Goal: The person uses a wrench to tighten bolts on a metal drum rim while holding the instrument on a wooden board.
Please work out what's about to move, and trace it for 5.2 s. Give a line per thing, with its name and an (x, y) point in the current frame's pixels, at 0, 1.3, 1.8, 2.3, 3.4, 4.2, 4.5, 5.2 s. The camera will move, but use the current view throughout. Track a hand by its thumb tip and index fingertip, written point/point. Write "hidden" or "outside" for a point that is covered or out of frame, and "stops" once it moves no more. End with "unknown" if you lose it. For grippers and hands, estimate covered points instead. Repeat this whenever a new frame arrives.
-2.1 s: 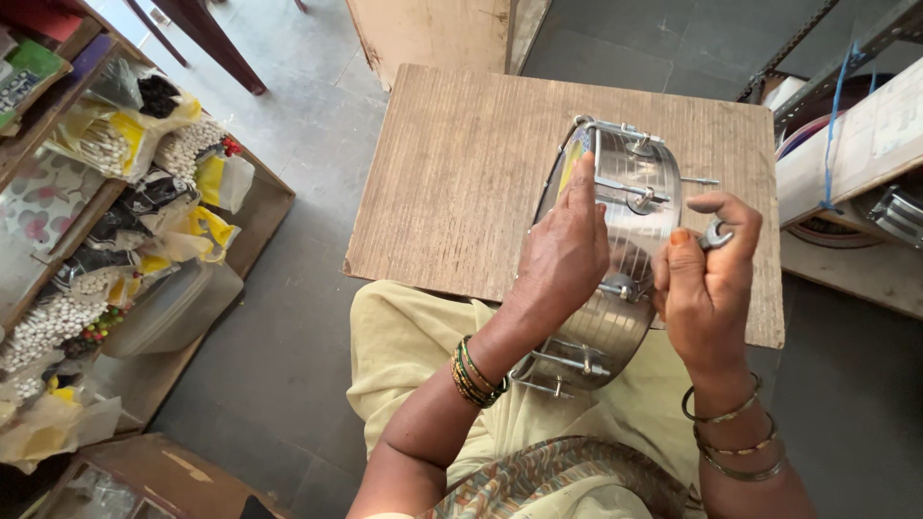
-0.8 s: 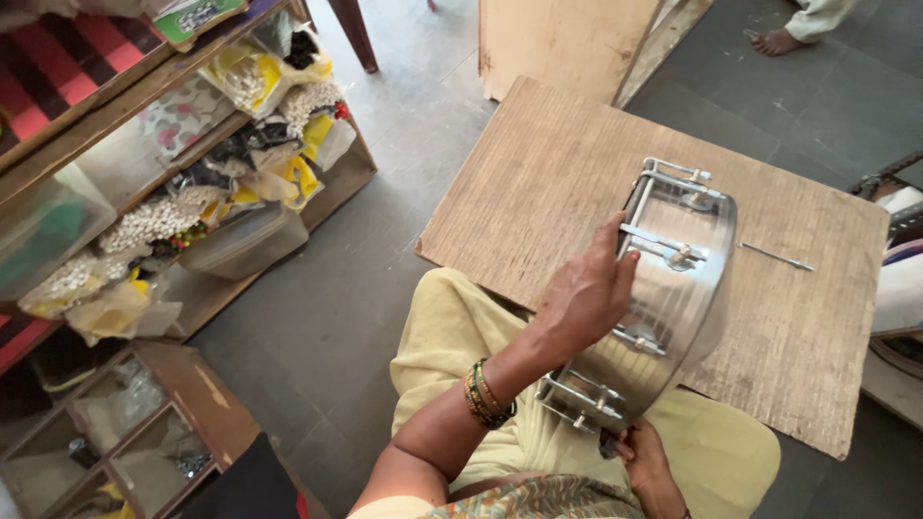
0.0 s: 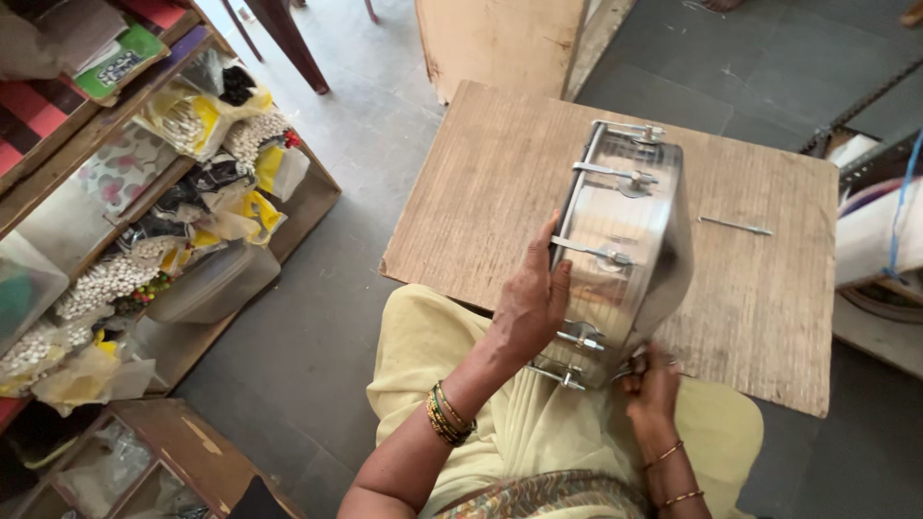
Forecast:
shiny steel drum: (613, 257) (630, 283) (665, 282) (669, 280) (670, 288) (665, 289) (661, 283) (657, 286)
small steel wrench: (629, 369) (702, 375) (731, 368) (753, 303) (754, 305) (753, 316) (687, 368) (719, 340)
left hand: (564, 263)/(549, 212) (614, 242)/(615, 198) (648, 232)/(665, 212) (656, 238)/(675, 215) (651, 248)/(674, 224) (645, 242)/(664, 223) (639, 238)/(662, 207) (633, 246)/(657, 215)
right hand: (652, 341)/(647, 350) (664, 350)/(686, 321) (724, 373)/(758, 366) (760, 285)/(773, 261) (763, 281)/(777, 248) (745, 301)/(788, 264) (667, 368)/(682, 371) (706, 325)/(742, 300)

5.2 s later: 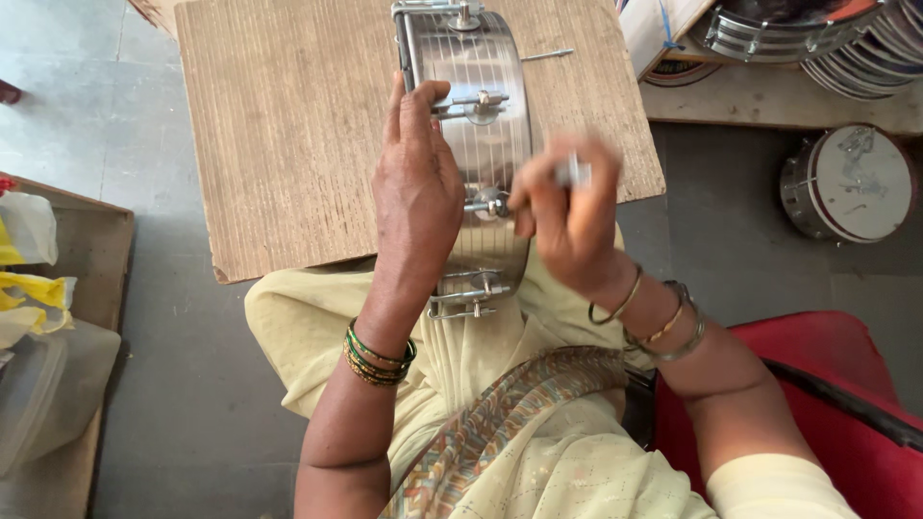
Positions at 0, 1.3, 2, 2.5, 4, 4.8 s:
shiny steel drum: (475, 159) (496, 160) (491, 168) (488, 167) stops
small steel wrench: (544, 186) (559, 231) (587, 206) (532, 162) (530, 167) (521, 164)
left hand: (432, 128)/(436, 81) (455, 126)/(461, 86) (452, 137)/(460, 97) (448, 146)/(453, 97) stops
right hand: (529, 177)/(545, 136) (535, 241)/(549, 247) (570, 208)/(598, 166) (518, 141)/(518, 95) (518, 147)/(514, 104) (506, 148)/(501, 95)

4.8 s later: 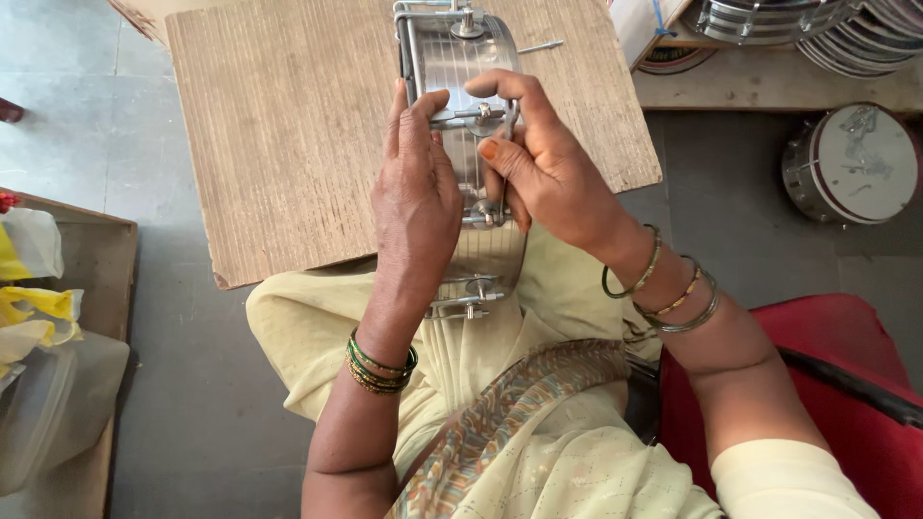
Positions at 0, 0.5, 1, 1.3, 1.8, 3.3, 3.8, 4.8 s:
shiny steel drum: (469, 163) (465, 160) (461, 165) (465, 166) (473, 161) (458, 161) (459, 174) (469, 188)
small steel wrench: (506, 156) (510, 222) (536, 185) (522, 161) (555, 216) (560, 166) (542, 205) (522, 225)
left hand: (432, 139)/(433, 94) (420, 138)/(419, 94) (421, 144)/(416, 97) (429, 150)/(428, 108) (432, 137)/(432, 95) (425, 202)/(386, 147) (437, 219)/(387, 165) (451, 238)/(404, 185)
right hand: (490, 141)/(482, 87) (502, 220)/(494, 216) (523, 173)/(530, 133) (507, 149)/(519, 92) (540, 224)/(550, 193) (555, 174)/(586, 128) (533, 226)/(554, 207) (513, 218)/(525, 192)

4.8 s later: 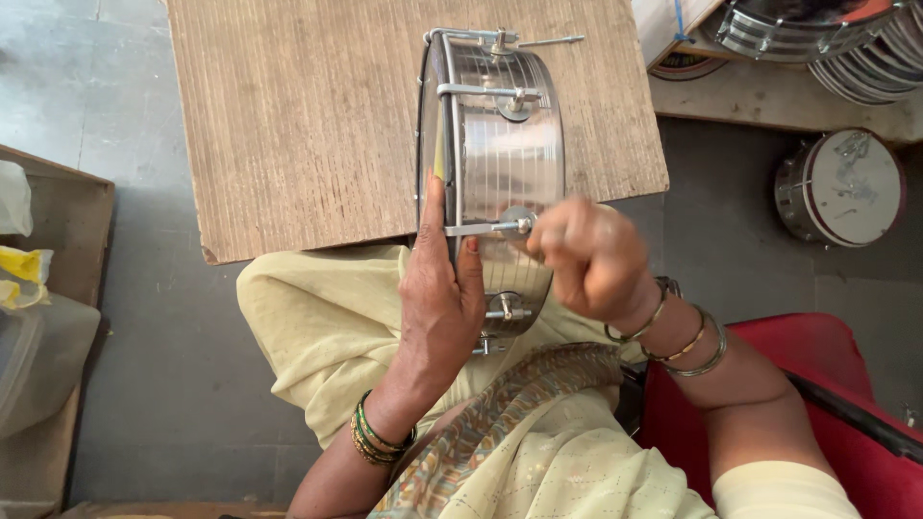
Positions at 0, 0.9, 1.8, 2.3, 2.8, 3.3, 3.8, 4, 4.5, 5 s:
shiny steel drum: (495, 190) (488, 201) (494, 188) (503, 175) (484, 172) (482, 172) (476, 167) (478, 170) (472, 178) (481, 182)
small steel wrench: (555, 238) (543, 184) (564, 173) (574, 228) (613, 210) (526, 160) (565, 222) (547, 160) (545, 204) (530, 156)
left hand: (470, 240)/(427, 181) (461, 260)/(426, 204) (468, 253)/(432, 193) (485, 257)/(450, 195) (453, 238)/(415, 181) (460, 241)/(422, 182) (451, 231)/(409, 173) (453, 235)/(415, 178) (445, 231)/(405, 175) (460, 243)/(423, 185)
right hand: (544, 228)/(566, 205) (528, 166)/(524, 108) (555, 155)/(559, 93) (563, 226)/(572, 184) (591, 217)/(620, 166) (510, 139)/(491, 89) (543, 221)/(571, 197) (537, 148)/(549, 104) (539, 199)/(546, 167) (513, 129)/(501, 78)

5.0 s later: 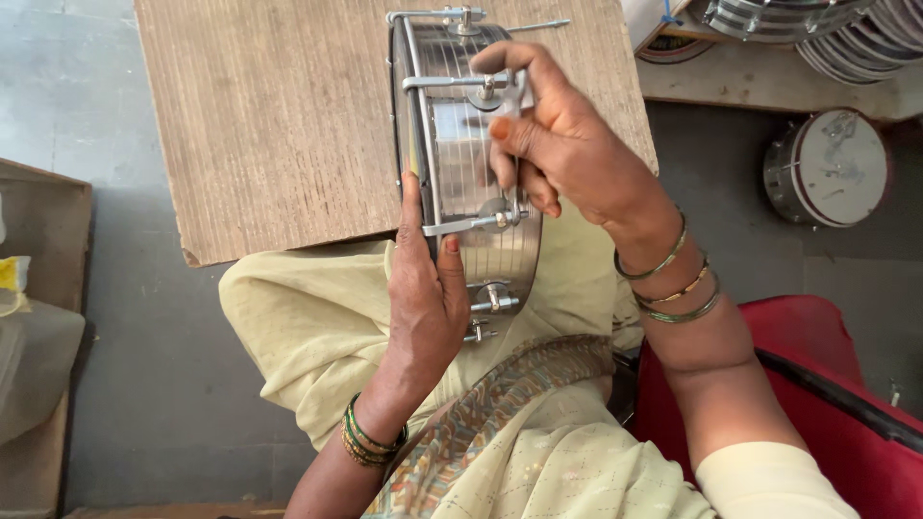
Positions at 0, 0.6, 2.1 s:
small steel wrench: (518, 144) (558, 186) (544, 187)
left hand: (447, 238)/(406, 178) (446, 233)/(402, 174) (433, 222)/(391, 166)
right hand: (499, 117)/(484, 62) (538, 180)/(567, 136) (534, 190)/(564, 134)

